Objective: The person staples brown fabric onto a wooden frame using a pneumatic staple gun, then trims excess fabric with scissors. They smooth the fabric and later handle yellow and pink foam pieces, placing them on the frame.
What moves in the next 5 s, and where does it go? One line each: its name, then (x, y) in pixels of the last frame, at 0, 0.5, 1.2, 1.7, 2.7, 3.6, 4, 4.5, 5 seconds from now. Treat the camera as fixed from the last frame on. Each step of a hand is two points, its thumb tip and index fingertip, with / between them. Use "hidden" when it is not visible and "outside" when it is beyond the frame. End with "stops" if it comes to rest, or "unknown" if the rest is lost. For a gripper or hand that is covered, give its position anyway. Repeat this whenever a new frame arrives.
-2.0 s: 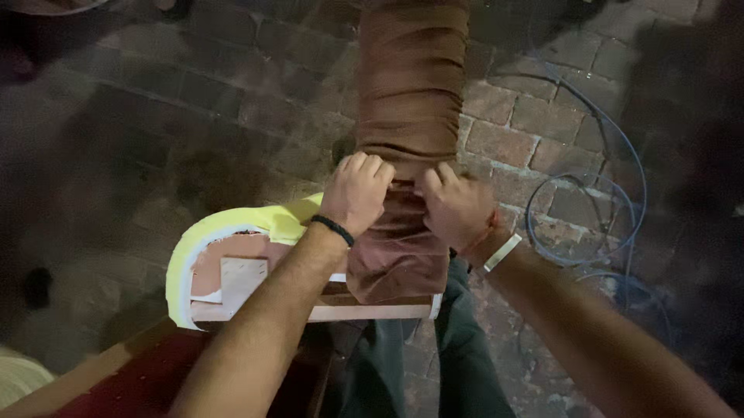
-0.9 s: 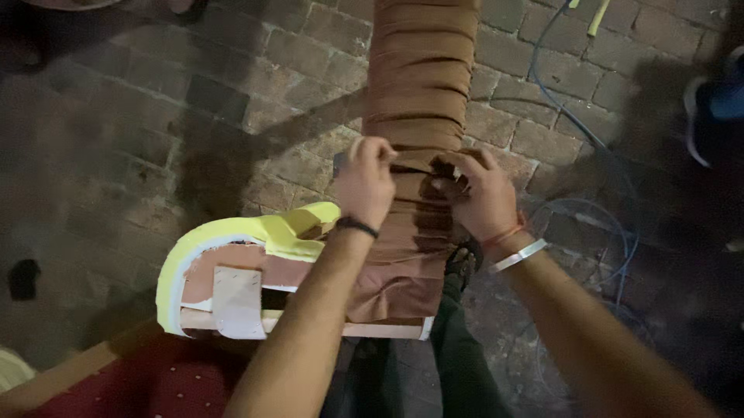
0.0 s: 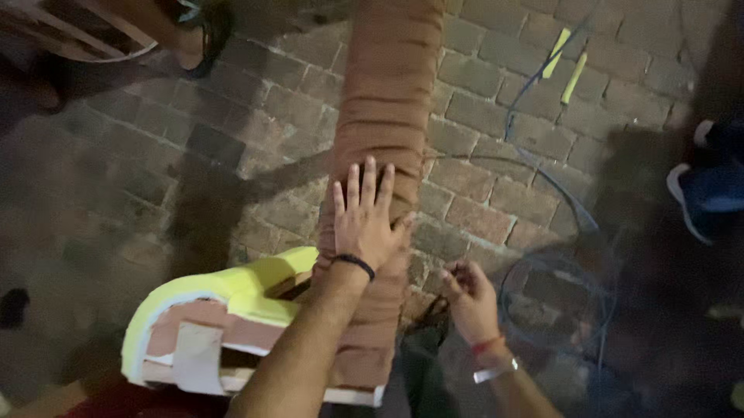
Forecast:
blue pneumatic staple gun: hidden hidden hidden outside outside outside outside outside (606, 2)
left hand: (412, 214)/(387, 164) (412, 182)/(383, 131) (442, 2)/outside outside outside outside outside outside (408, 63)/(364, 48)
right hand: (444, 274)/(446, 272) (477, 224)/(478, 226) (461, 58)/(462, 61) outside outside outside outside outside (638, 24)/(641, 12)

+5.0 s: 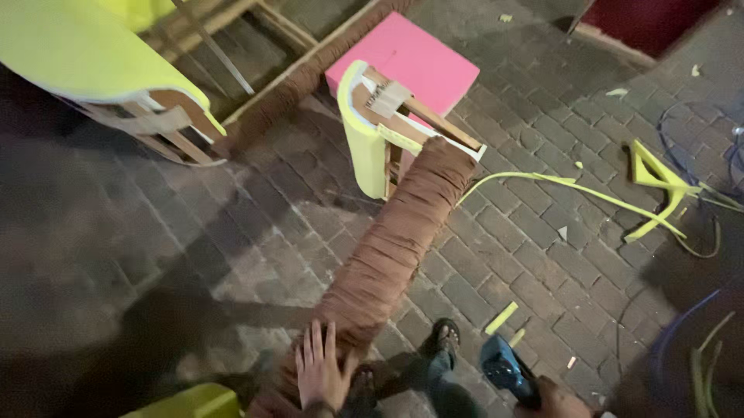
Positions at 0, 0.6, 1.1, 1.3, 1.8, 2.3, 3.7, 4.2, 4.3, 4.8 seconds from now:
blue pneumatic staple gun: (508, 369) outside outside outside outside outside hidden hidden hidden hidden
left hand: (351, 355)/(329, 325) outside outside outside outside outside outside outside outside outside
right hand: (519, 406)/(528, 391) outside outside outside outside outside outside outside outside outside

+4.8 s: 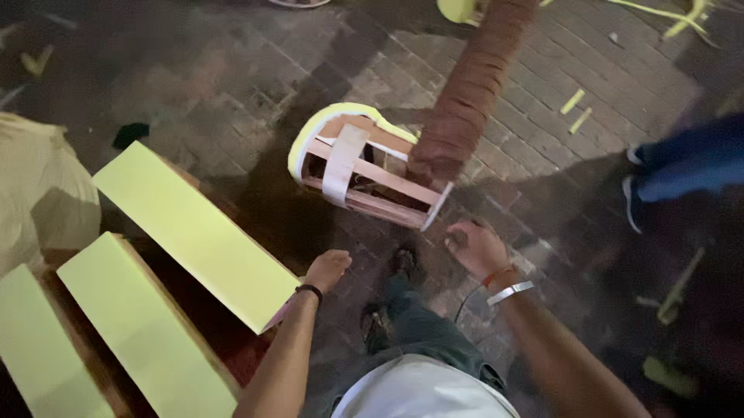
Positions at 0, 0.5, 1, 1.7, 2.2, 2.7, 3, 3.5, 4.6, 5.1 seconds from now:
small wooden bench frame with yellow foam arms and brown pleated fabric: (453, 110) (453, 110) (487, 98) (529, 126) (514, 149) (514, 135) (532, 79) outside outside outside
left hand: (354, 256)/(352, 251) (327, 179)/(311, 167) (317, 143)/(306, 154) (488, 247)/(478, 231) (451, 273)/(445, 247) (439, 247)/(433, 231) (480, 143)/(475, 132) (523, 20)/(523, 8) outside outside
right hand: (449, 240)/(455, 229) (408, 144)/(425, 118) (431, 170)/(441, 146) (503, 235)/(504, 225) (528, 270)/(523, 262) (520, 235)/(513, 234) (549, 173)/(545, 179) (588, 48)/(586, 60) (682, 11)/(673, 26) outside

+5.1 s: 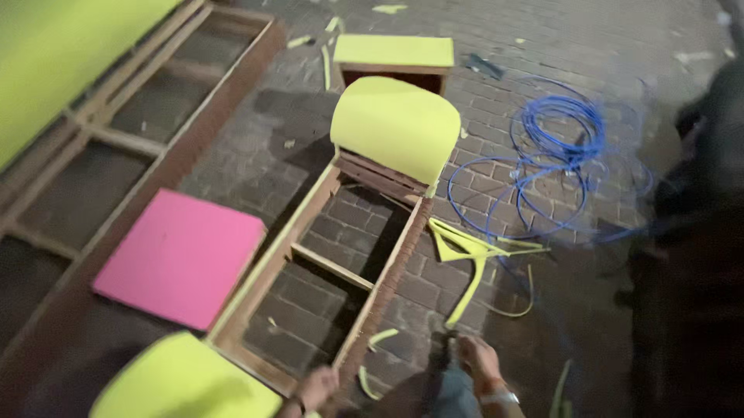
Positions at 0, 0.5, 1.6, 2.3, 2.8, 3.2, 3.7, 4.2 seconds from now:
wooden box with yellow foam side and red lining: (393, 63) (393, 63) (393, 63) (391, 54) (387, 61) (401, 21) outside outside
left hand: (338, 379)/(340, 378) (334, 364)/(332, 366) (422, 153)/(423, 160) (407, 76)/(400, 94) (396, 87)/(399, 99) (396, 36)/(391, 53) outside (476, 19)/(473, 27)
right hand: (463, 329)/(455, 330) (440, 220)/(438, 221) (489, 104)/(487, 110) (473, 35)/(465, 42) (484, 25)/(480, 34) (489, 7)/(486, 16) outside (499, 20)/(500, 31)

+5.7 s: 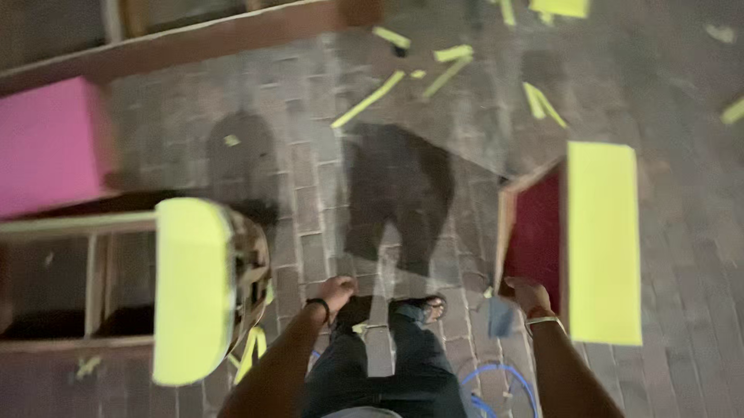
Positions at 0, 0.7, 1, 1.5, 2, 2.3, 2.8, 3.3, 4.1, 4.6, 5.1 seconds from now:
wooden box with yellow foam side and red lining: (575, 242) (447, 191) hidden hidden hidden hidden hidden hidden hidden hidden hidden
square pink foam seat block on a wooden base: (49, 145) (49, 145) (49, 145) (49, 145) (49, 145) (49, 145) (49, 145) (52, 149) (44, 155) outside outside
left hand: (357, 287)/(354, 283) (175, 308)/(184, 302) (163, 260)/(174, 256) (100, 196)/(112, 196) (25, 159)/(43, 161) outside/(12, 157) (53, 152)/(65, 162) (73, 171)/(76, 196) (55, 197)/(71, 200) outside outside
right hand: (499, 276)/(503, 276) (264, 218)/(275, 213) (299, 180)/(317, 182) (148, 41)/(165, 39) (47, 49)/(67, 45) (4, 42)/(23, 44) (8, 71)/(20, 74) (49, 101)/(39, 86) (11, 64)/(32, 74) outside outside

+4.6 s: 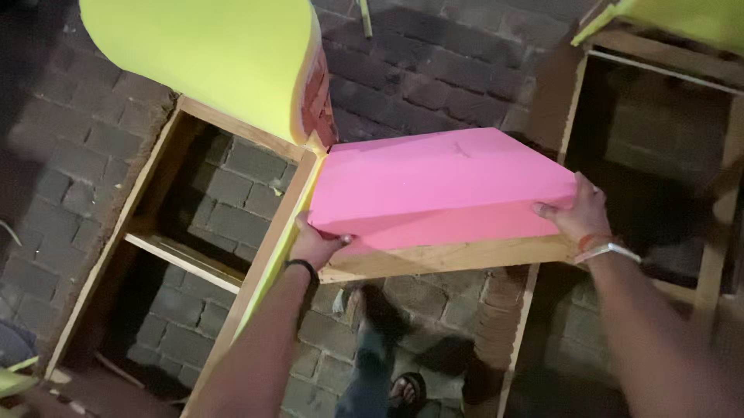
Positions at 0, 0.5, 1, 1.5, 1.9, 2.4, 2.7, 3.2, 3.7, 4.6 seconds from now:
small wooden bench frame with yellow foam arms and brown pleated fabric: (186, 261) (186, 261) (186, 261) (186, 261) (186, 261) (186, 261) (186, 261) (152, 246) (170, 240) (188, 224)
square pink foam seat block on a wooden base: (442, 200) (434, 173) (460, 147) outside outside outside stops
left hand: (353, 238)/(305, 212) (335, 154)/(305, 134) (346, 77)/(304, 95) outside outside outside/(316, 8) (360, 25)/(361, 32) (404, 95)/(404, 102) (400, 94)/(399, 106) (373, 181)/(375, 197)
right hand: (533, 208)/(583, 177) (520, 113)/(561, 89) (548, 22)/(564, 26) outside outside outside outside/(301, 9) (238, 23)/(250, 8) (287, 40)/(292, 36) (286, 28)/(299, 34)

